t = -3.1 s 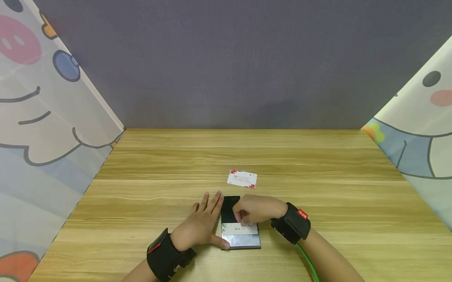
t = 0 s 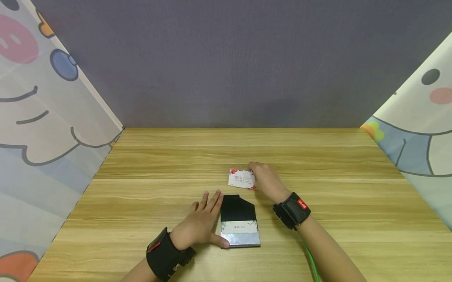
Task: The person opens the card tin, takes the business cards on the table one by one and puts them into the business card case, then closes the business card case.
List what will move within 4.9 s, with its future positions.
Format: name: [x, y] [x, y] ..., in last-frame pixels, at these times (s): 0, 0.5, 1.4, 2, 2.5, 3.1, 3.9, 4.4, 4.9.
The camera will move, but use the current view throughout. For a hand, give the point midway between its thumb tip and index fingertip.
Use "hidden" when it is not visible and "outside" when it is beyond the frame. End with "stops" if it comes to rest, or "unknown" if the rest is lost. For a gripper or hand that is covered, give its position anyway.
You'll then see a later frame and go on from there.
white business card with red flowers: [242, 179] [239, 188] [239, 214] [239, 222] [239, 226] stops
right hand: [252, 177] [247, 185] [246, 207] [244, 219] [244, 224] [241, 230] [244, 204] [242, 207] [247, 215]

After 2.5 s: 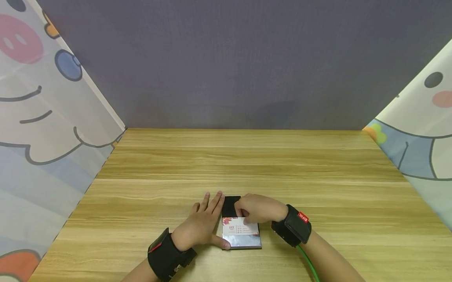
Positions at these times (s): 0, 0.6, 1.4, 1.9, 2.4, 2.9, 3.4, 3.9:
right hand: [244, 226] [242, 231] [245, 206] [243, 208] [248, 216] [251, 240] stops

